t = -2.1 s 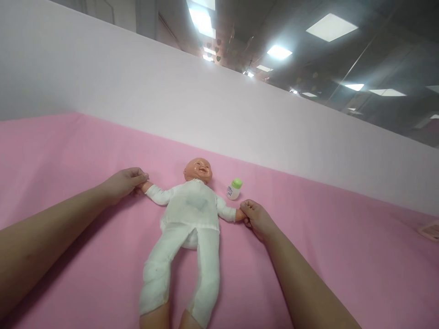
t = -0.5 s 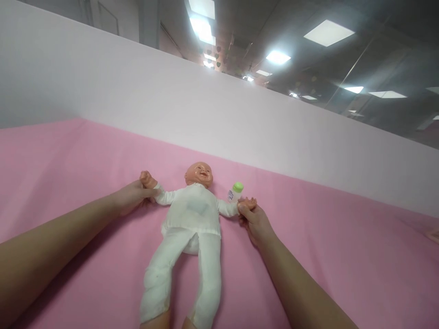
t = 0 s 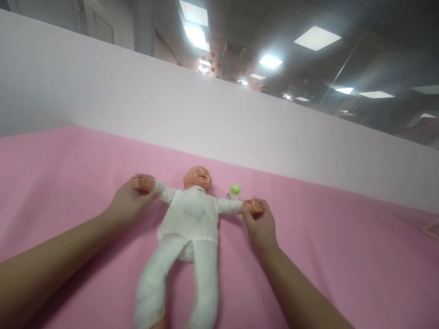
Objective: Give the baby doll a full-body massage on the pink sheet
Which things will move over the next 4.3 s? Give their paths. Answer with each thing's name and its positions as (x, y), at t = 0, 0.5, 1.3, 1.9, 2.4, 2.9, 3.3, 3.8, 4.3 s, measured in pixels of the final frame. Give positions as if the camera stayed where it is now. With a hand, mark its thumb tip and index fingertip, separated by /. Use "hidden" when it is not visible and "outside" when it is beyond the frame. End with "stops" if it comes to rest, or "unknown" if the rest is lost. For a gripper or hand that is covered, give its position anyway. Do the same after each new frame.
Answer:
left hand: (161, 193)/(156, 190) (175, 224)/(193, 216) (156, 190)/(152, 185) (172, 218)/(185, 212) (165, 197)/(164, 193) unknown
right hand: (242, 209)/(248, 204) (213, 234)/(198, 225) (242, 203)/(250, 199) (215, 232)/(202, 225) (240, 206)/(246, 196) (231, 214)/(239, 197) (213, 229)/(205, 220) (237, 207)/(239, 196) (242, 205)/(250, 197)

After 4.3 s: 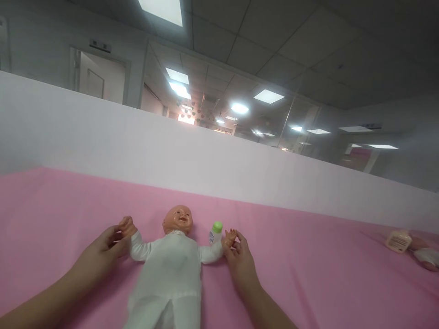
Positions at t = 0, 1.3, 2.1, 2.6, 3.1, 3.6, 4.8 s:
baby doll in white outfit: (169, 279) (172, 280) (174, 271) (170, 274) (170, 272) (174, 272) (171, 276)
left hand: (135, 236)/(132, 236) (128, 237)/(123, 239) (151, 271)/(166, 261) (131, 234)/(128, 234) unknown
right hand: (224, 244)/(232, 233) (229, 240)/(231, 237) (200, 280)/(188, 265) (228, 240)/(231, 235) (219, 248)/(222, 235) (200, 281)/(187, 268) (203, 275)/(196, 257)

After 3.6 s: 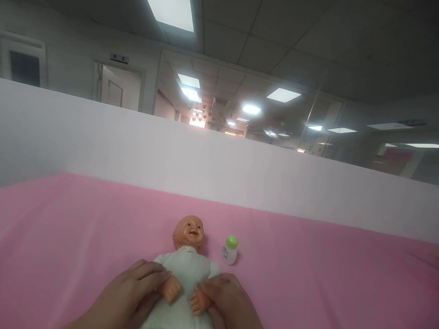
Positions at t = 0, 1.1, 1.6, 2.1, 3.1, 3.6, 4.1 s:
baby doll in white outfit: (182, 297) (179, 304) (180, 304) (179, 295) (188, 304) (185, 304) (189, 302)
left hand: (162, 292)/(173, 285) (160, 288)/(168, 272) (157, 284)/(165, 268) (126, 248)/(123, 241) outside (162, 306)/(180, 279) outside/(184, 325)
right hand: (213, 310)/(197, 294) (216, 304)/(208, 282) (214, 300)/(205, 280) (246, 262)/(254, 251) (249, 259)/(262, 246) (217, 280)/(210, 259) (224, 269)/(227, 249)

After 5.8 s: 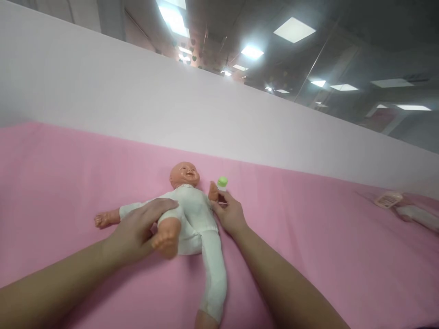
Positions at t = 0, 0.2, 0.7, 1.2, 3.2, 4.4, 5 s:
left hand: (167, 229)/(178, 208) (170, 239)/(187, 220) (174, 248)/(198, 236) (172, 211)/(169, 209) (177, 229)/(189, 216) (171, 214)/(178, 198) (185, 268)/(205, 264)
right hand: (213, 203)/(214, 193) (232, 191)/(235, 187) (234, 196)/(243, 190) (208, 207)/(205, 192) (210, 204)/(209, 195) (208, 205)/(203, 196) (238, 190)/(239, 190)

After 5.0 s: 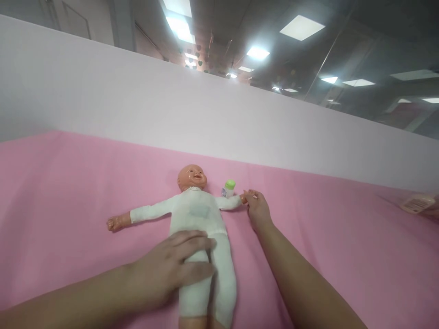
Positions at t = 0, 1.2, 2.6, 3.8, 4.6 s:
left hand: (193, 273)/(213, 270) (186, 236)/(197, 219) unknown
right hand: (246, 194)/(247, 193) (217, 208)/(214, 196) (217, 210)/(212, 199) (238, 197)/(246, 191) (212, 240)/(205, 209)

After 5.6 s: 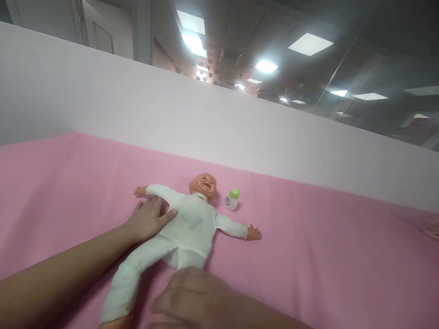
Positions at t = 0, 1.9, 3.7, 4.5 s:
left hand: (176, 210)/(168, 208) (175, 215)/(165, 209) (175, 212)/(162, 192) (176, 230)/(188, 203)

